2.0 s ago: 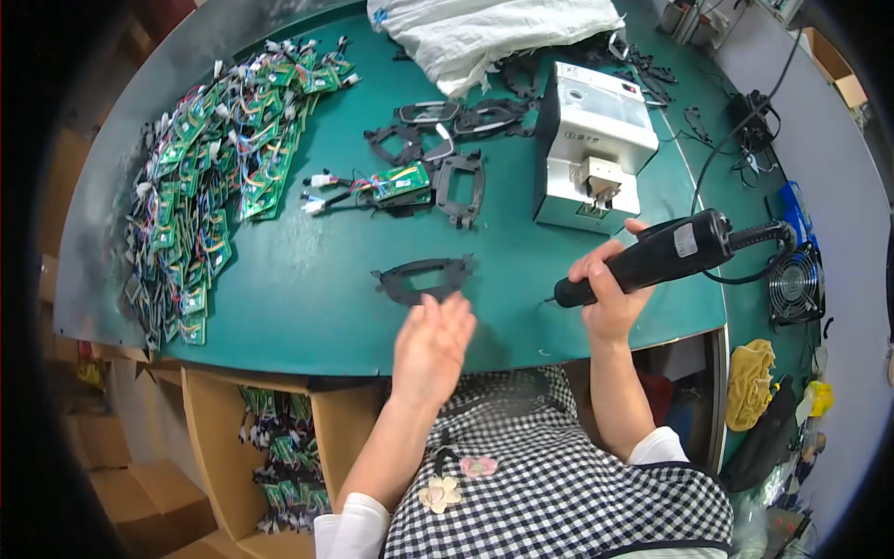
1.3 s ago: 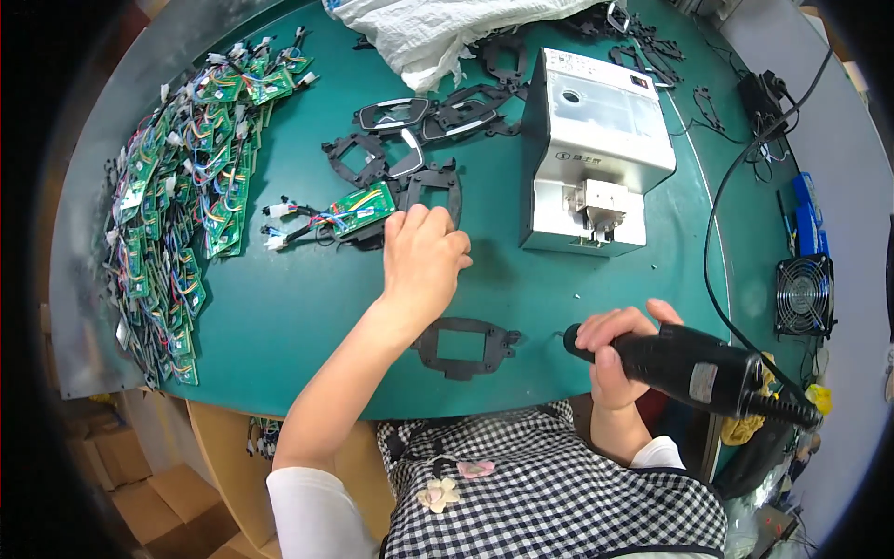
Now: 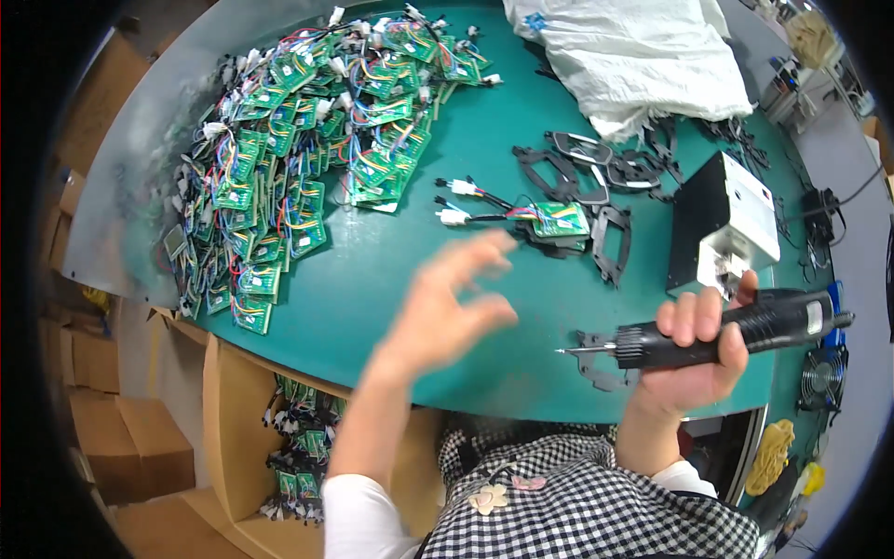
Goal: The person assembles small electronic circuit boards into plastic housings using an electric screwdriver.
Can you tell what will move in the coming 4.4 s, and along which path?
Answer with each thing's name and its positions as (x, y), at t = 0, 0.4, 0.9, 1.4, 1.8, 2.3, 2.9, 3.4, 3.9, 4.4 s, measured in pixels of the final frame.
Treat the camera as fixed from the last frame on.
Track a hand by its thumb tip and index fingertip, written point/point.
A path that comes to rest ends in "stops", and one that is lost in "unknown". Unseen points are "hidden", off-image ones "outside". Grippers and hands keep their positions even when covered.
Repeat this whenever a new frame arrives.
black electric screwdriver: (726, 330) (739, 318) (761, 363) (762, 359) (745, 339) (818, 328) (772, 350) (750, 329) (758, 331) (745, 335)
black plastic housing frame: (603, 361) (603, 361) (603, 361) (612, 360) (611, 362) (620, 352) (628, 346) stops
green circuit board with wires: hidden hidden (533, 280) (607, 354) (605, 357) (614, 350) (623, 342) stops
left hand: (488, 299)/(499, 259) (342, 192)/(362, 149) (539, 322)/(530, 256) (587, 374)/(609, 334) (588, 379)/(606, 338) (597, 373)/(614, 332) (592, 363)/(612, 329) stops
right hand: (737, 335)/(748, 266) (745, 318)/(754, 270) (755, 360)/(778, 311) (729, 349)/(765, 307) (689, 334)/(729, 289) (798, 307)/(827, 276) (737, 343)/(769, 297) (682, 345)/(713, 287) (686, 348)/(713, 291) (689, 357)/(713, 300)

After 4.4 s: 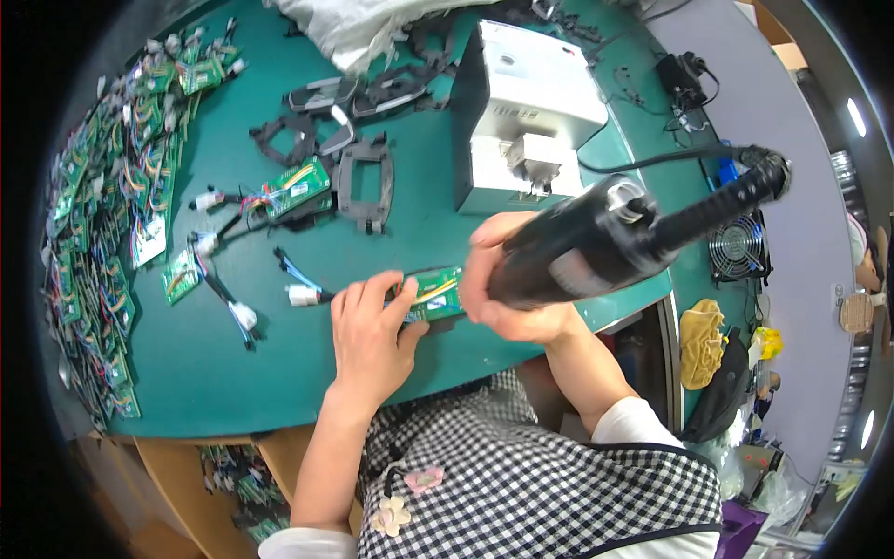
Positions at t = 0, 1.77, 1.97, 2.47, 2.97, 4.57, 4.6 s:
black electric screwdriver: (573, 249) (415, 189) (687, 173) (659, 195) (537, 287) (605, 250) (602, 250)
black plastic housing frame: (434, 299) (430, 312) (438, 301) (441, 301) (434, 302) (292, 188) (292, 188)
green circuit board with wires: (432, 295) (423, 310) (433, 297) (436, 298) (433, 296) (285, 184) (285, 184)
black plastic housing frame: (365, 183) (365, 183) (365, 183) (365, 183) (365, 183) (381, 226) (389, 244)
left hand: (416, 331)/(412, 289) (412, 332)/(410, 304) (407, 340)/(404, 308) (404, 334)/(411, 301) (397, 317)/(413, 302) (412, 276)/(390, 262) (420, 281)/(397, 271)
right hand: (487, 307)/(493, 216) (360, 274)/(362, 199) (616, 157)/(660, 103) (584, 198)/(628, 132) (431, 314)/(492, 200) (548, 271)/(566, 211) (548, 270)/(566, 210)

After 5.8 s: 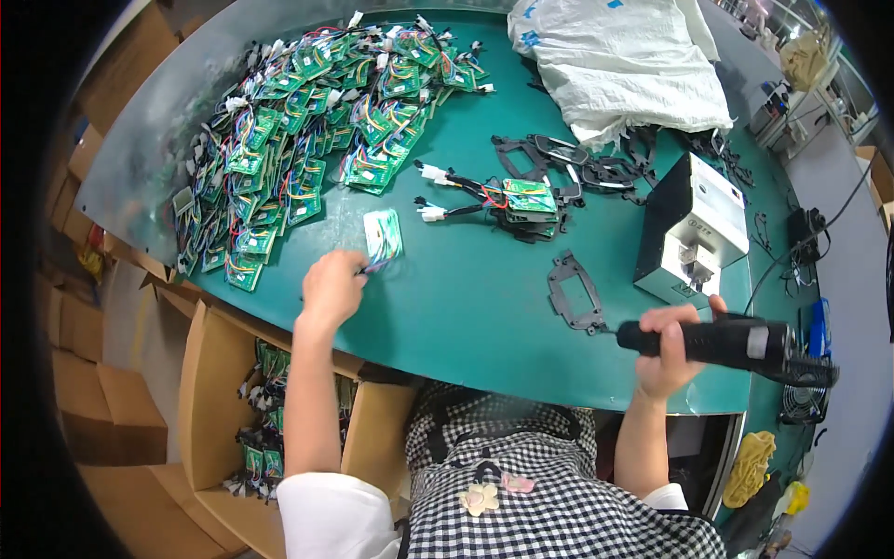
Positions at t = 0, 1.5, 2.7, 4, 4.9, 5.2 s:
black electric screwdriver: (710, 342) (773, 287) (798, 298) (787, 306) (688, 259) (649, 244)
black plastic housing frame: (576, 293) (576, 293) (600, 339) (605, 339) (598, 340) (595, 343)
green circuit board with wires: (383, 235) (572, 316) (597, 336) (602, 336) (595, 337) (591, 342)
left hand: (363, 278)/(361, 267) (550, 341)/(557, 292) (579, 363)/(588, 320) (579, 361)/(595, 318) (573, 360)/(579, 334) (571, 359)/(580, 334)
right hand: (665, 319)/(707, 287) (746, 276)/(765, 244) (759, 269)/(792, 247) (733, 292)/(759, 259) (623, 271)/(658, 220) (589, 286)/(605, 231)

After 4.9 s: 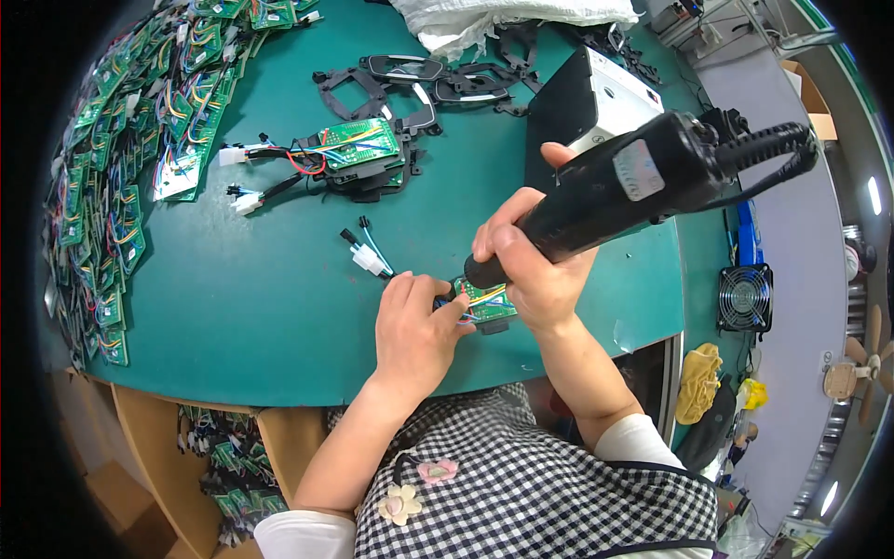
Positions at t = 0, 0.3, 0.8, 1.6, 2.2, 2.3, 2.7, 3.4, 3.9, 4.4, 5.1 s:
black electric screwdriver: (598, 200) (533, 181) (732, 185) (621, 287) (689, 317) (709, 302) (655, 263) (652, 273) (638, 285) (631, 259) (731, 174)
black plastic housing frame: (487, 303) (485, 307) (496, 299) (491, 297) (480, 300) (452, 248) (356, 133) (359, 117) stops
green circuit board with wires: (483, 299) (481, 305) (491, 295) (487, 292) (475, 298) (445, 243) (348, 129) (353, 114) stops
black plastic housing frame: (408, 108) (408, 108) (408, 108) (408, 108) (408, 108) (408, 108) (408, 108) (459, 223) (444, 282) stops
green circuit board with wires: (176, 176) (176, 176) (176, 176) (176, 176) (176, 176) (176, 176) (176, 176) (176, 176) (160, 198) (124, 212) (426, 270)
left hand: (464, 330)/(462, 301) (462, 328)/(464, 300) (455, 323)/(465, 299) (465, 309)/(475, 299) (444, 304)/(455, 301) (401, 264)/(411, 259) (313, 145)/(313, 132) (415, 217)/(431, 181) (182, 203)/(185, 163) (185, 240)/(137, 176) (418, 317)/(384, 258)
right hand: (497, 233)/(544, 145) (452, 259)/(463, 172) (681, 168)/(716, 133) (522, 302)/(578, 213) (635, 328)/(679, 228) (677, 313)/(705, 228) (613, 273)/(632, 218) (615, 274)/(636, 225) (597, 278)/(638, 233) (582, 272)/(634, 204) (670, 179)/(702, 120)

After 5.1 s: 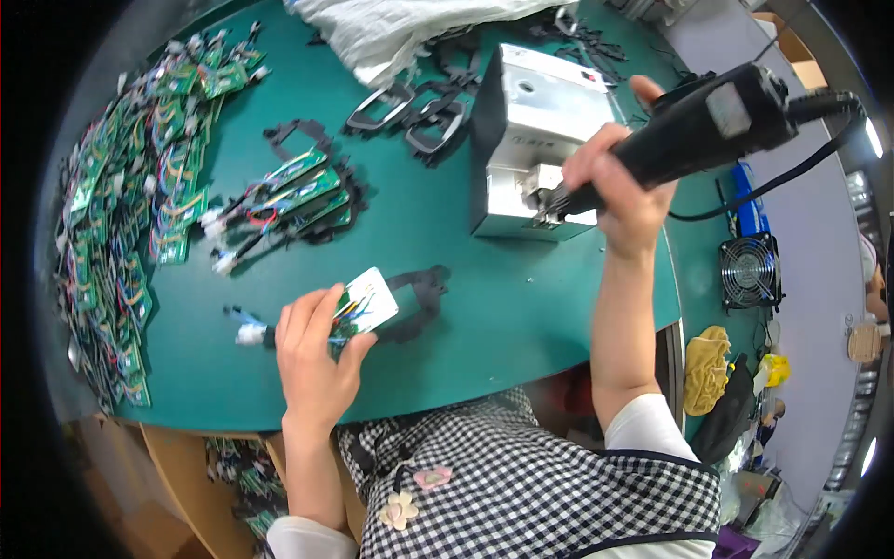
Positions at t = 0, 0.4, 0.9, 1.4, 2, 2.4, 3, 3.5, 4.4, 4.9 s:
black electric screwdriver: (673, 143) (597, 220) (538, 217) (533, 264) (514, 192) (446, 196) (674, 146) (577, 222) (609, 226) (666, 197)
black plastic housing frame: (407, 305) (415, 300) (416, 304) (415, 304) (408, 305) (410, 310) (430, 297) (438, 293) (435, 295) (457, 297)
green circuit board with wires: (363, 303) (407, 299) (405, 301) (406, 302) (401, 303) (403, 307) (425, 295) (430, 291) (432, 293) (449, 296)
left hand: (377, 343)/(338, 294) (407, 332)/(388, 289) (413, 334)/(390, 291) (411, 333)/(389, 293) (404, 333)/(382, 291) (410, 332)/(387, 290) (418, 332)/(404, 273) (412, 331)/(400, 286) (412, 330)/(403, 290) (422, 325)/(422, 296)
right hand: (595, 166)/(631, 90) (522, 224)/(588, 144) (436, 243)/(495, 153) (419, 294)/(448, 198) (401, 254)/(441, 140) (385, 276)/(370, 203) (590, 161)/(644, 99) (479, 263)/(531, 171) (499, 263)/(540, 185) (581, 196)/(635, 124)

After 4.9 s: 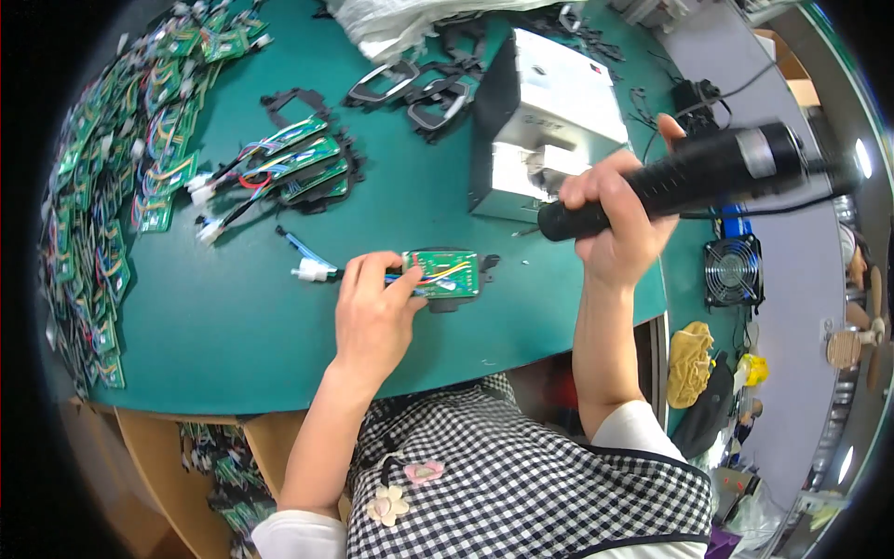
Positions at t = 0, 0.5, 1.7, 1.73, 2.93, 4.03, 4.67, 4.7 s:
black electric screwdriver: (673, 182) (499, 136) (584, 231) (579, 229) (609, 228) (590, 217) (537, 180) (528, 180)
black plastic housing frame: (450, 277) (445, 284) (452, 270) (451, 270) (301, 144) (314, 175) (344, 234) (346, 237)
green circuit board with wires: (443, 274) (440, 280) (447, 267) (446, 267) (295, 141) (307, 173) (331, 234) (335, 235)
stack of circuit boards in housings: (319, 182) (319, 182) (319, 182) (319, 182) (319, 182) (318, 215) (338, 280) (341, 285)
left hand: (412, 304)/(415, 272) (419, 308)/(419, 280) (425, 279)/(431, 264) (425, 280)/(431, 264) (287, 135)/(263, 129) (321, 243)/(291, 160) (345, 307)/(313, 220) (347, 308)/(316, 221)
right hand: (594, 173)/(645, 113) (401, 204)/(441, 115) (483, 255)/(552, 158) (472, 257)/(539, 159) (551, 236)/(580, 178) (543, 231)/(560, 180) (485, 217)/(511, 153) (477, 219)/(504, 153)

